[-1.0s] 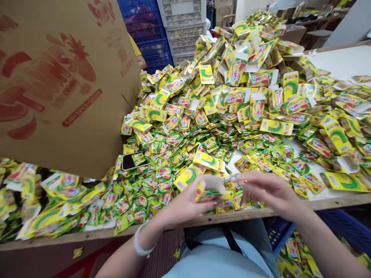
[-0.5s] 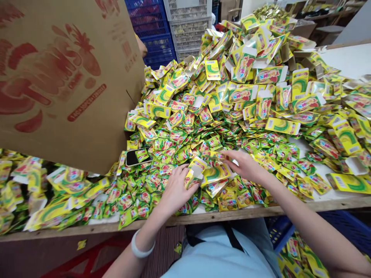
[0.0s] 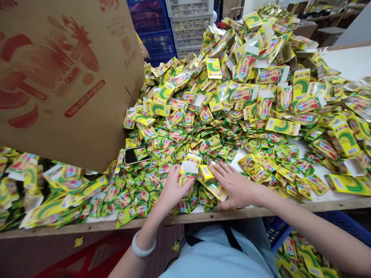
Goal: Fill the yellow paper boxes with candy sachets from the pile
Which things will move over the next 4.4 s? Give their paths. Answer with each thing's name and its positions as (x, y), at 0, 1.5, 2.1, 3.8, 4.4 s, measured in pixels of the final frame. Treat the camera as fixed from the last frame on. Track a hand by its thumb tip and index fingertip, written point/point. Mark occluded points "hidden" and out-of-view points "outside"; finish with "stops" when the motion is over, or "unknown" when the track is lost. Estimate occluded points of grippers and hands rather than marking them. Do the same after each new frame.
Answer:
open yellow paper box: (189, 170) (202, 161) hidden hidden hidden
left hand: (192, 178)/(187, 170) (203, 157)/(200, 148) (205, 172)/(200, 152) (203, 160)/(199, 143) (276, 168)/(288, 153)
right hand: (219, 203)/(206, 167) (247, 159)/(243, 138) outside (276, 159)/(277, 151) outside

